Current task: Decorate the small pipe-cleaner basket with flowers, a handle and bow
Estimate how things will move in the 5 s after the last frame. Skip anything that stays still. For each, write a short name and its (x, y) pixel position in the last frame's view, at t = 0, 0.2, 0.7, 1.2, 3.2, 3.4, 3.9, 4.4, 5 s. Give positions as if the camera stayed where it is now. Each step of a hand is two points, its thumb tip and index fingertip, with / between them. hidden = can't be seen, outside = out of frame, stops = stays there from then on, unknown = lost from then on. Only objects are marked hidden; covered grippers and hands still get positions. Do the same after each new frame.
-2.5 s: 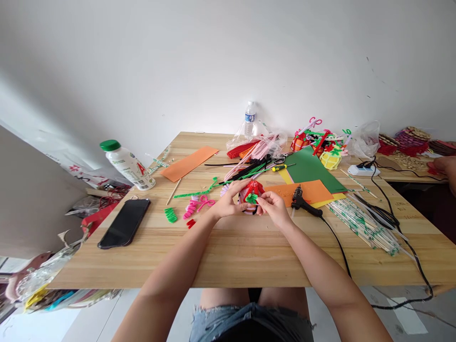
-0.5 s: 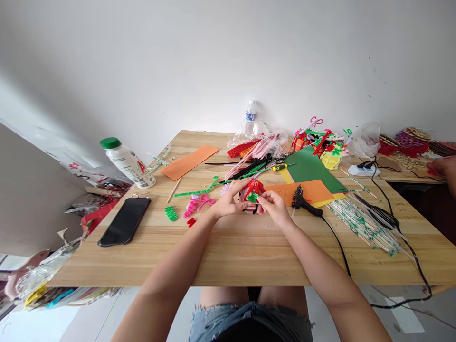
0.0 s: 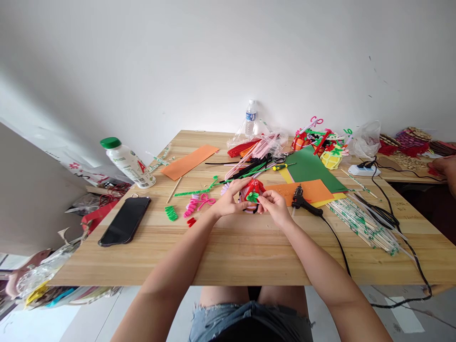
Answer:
red pipe-cleaner flower: (191, 221) (191, 221) (191, 221) (191, 221) (197, 225) (207, 225) (236, 214) (242, 224) (243, 236)
hot pink zigzag pipe cleaner: (191, 208) (191, 208) (191, 208) (191, 208) (181, 207) (186, 210) (183, 215) stops
left hand: (252, 205)/(253, 179) (251, 205)/(253, 178) (246, 199)/(243, 178) (243, 191)/(248, 182) (182, 202)/(181, 203) (187, 204)/(185, 206) (224, 205)/(235, 212) (247, 224)/(252, 228) (253, 236)/(247, 245)
right hand: (258, 197)/(261, 199) (259, 196)/(263, 199) (269, 194)/(262, 194) (269, 194)/(265, 191) (207, 248)/(202, 230) (216, 235)/(215, 234) (242, 222)/(241, 217) (249, 222)/(248, 220) (246, 229)/(241, 230)

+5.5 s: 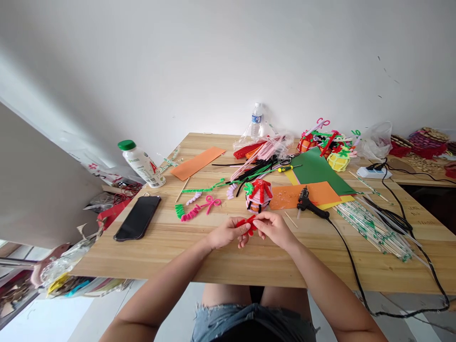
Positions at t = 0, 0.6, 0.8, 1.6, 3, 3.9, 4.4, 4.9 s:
red pipe-cleaner flower: (247, 225) (255, 220) (252, 220) (252, 234) (250, 235) (250, 230) stops
left hand: (252, 226)/(250, 235) (251, 223)/(248, 222) (249, 219)/(247, 219) (254, 230)/(251, 234) (256, 232)/(250, 238) (254, 226)/(249, 234) (254, 224)/(249, 232) (254, 223)/(253, 229)
right hand: (252, 221)/(252, 223) (260, 213)/(260, 214) (257, 215)/(258, 216) (251, 228)/(252, 227) (251, 227)/(250, 232) (253, 222)/(250, 220) (254, 221)/(251, 223) (255, 220)/(253, 223)

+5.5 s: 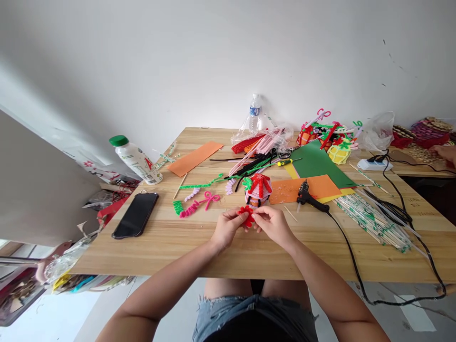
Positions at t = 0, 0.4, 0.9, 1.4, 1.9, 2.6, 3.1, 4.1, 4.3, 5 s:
left hand: (250, 213)/(249, 218) (253, 218)/(252, 226) (252, 215)/(250, 225) (253, 217)/(251, 225) (254, 220)/(249, 232) (253, 217)/(248, 232) (249, 213)/(247, 226) (252, 217)/(251, 228) (255, 219)/(251, 233) (250, 215)/(246, 229)

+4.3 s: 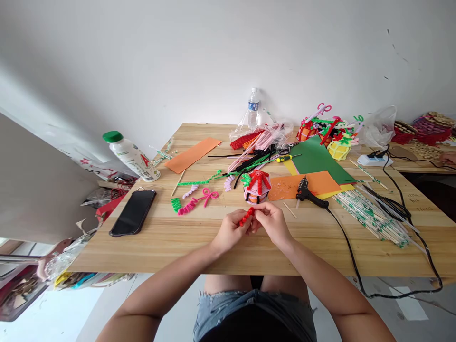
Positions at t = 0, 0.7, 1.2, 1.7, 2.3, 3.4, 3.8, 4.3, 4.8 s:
left hand: (254, 216)/(251, 230) (249, 212)/(245, 225) (253, 216)/(249, 228) (253, 216)/(253, 210) (250, 208)/(249, 211) (250, 215)/(249, 221) (254, 216)/(250, 216) (249, 210)/(245, 206) (254, 213)/(252, 220)
right hand: (253, 212)/(252, 210) (251, 213)/(250, 213) (251, 214)/(250, 213) (253, 212)/(252, 212) (247, 212)/(249, 209) (252, 222)/(250, 220) (250, 220)/(251, 216) (249, 214)/(252, 213) (253, 223)/(255, 222)

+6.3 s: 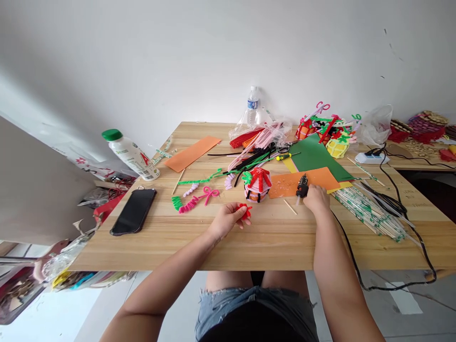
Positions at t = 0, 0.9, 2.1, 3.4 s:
black hot glue gun: (304, 188) (338, 172) (281, 195) (282, 196)
right hand: (308, 198)/(307, 190) (330, 178)/(321, 176) (280, 201)/(282, 207) (281, 202)/(281, 203)

